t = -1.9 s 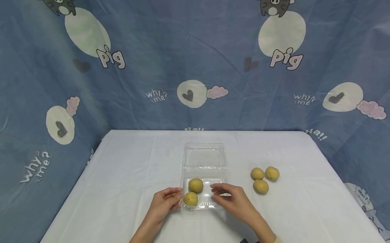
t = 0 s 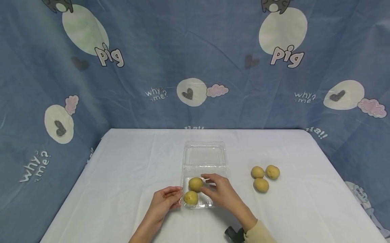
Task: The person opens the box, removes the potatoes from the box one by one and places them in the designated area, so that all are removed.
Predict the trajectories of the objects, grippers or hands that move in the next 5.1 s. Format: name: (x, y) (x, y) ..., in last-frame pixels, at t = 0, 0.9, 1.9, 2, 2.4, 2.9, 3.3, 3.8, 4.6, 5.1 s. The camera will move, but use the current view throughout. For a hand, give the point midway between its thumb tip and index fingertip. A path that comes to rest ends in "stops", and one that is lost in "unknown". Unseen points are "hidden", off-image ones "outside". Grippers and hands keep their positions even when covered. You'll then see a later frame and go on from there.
small yellow potato: (196, 184) (196, 184) (196, 185) (196, 185) (197, 185) (199, 184) (200, 183) (202, 184) (206, 185) (209, 186)

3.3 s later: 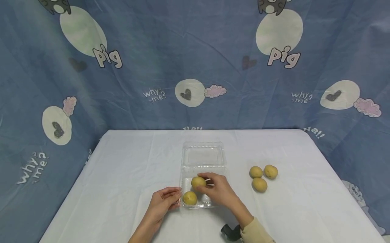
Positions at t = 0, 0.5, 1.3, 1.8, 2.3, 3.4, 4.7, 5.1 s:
small yellow potato: (199, 184) (200, 184) (205, 185) (208, 186) (210, 186) (216, 188) (224, 190) (226, 189)
right hand: (192, 181) (194, 181) (198, 182) (201, 183) (204, 183) (209, 185) (218, 186) (220, 186)

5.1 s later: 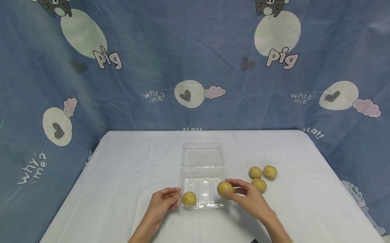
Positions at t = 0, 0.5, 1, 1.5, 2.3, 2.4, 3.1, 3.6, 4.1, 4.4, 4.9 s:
small yellow potato: (225, 190) (228, 191) (231, 192) (234, 194) (241, 197) (242, 197) (248, 200) (254, 201) (260, 202) (262, 202) (266, 201)
right hand: (219, 186) (222, 187) (224, 189) (228, 190) (235, 193) (235, 193) (242, 196) (248, 196) (254, 196) (256, 196) (261, 196)

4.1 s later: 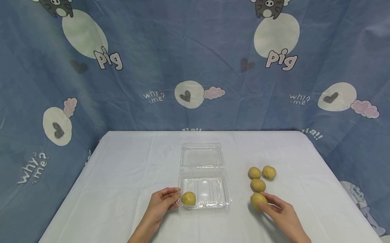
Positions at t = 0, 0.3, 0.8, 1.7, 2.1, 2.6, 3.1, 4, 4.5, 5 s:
small yellow potato: (259, 202) (262, 202) (265, 201) (273, 198) (275, 196) (275, 193) (274, 190) (272, 186) stops
right hand: (253, 196) (256, 196) (260, 196) (268, 192) (270, 190) (271, 188) (269, 185) (268, 181) stops

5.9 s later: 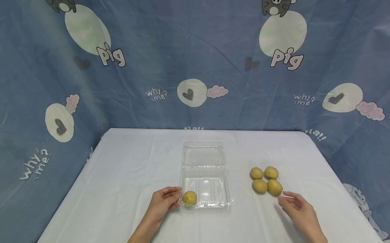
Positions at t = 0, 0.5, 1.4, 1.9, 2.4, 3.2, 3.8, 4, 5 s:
right hand: (273, 194) (263, 196) (242, 194) (229, 192) (221, 192) (211, 193) (198, 194) (196, 194) (188, 194)

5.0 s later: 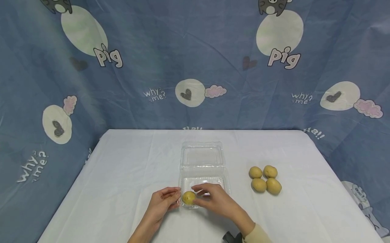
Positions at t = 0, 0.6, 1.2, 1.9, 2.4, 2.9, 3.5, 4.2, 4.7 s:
small yellow potato: (189, 198) (189, 198) (190, 197) (192, 196) (194, 193) (196, 192) (200, 193) (204, 192) (208, 192)
right hand: (187, 194) (183, 194) (182, 195) (183, 194) (185, 192) (187, 191) (191, 190) (195, 190) (200, 189)

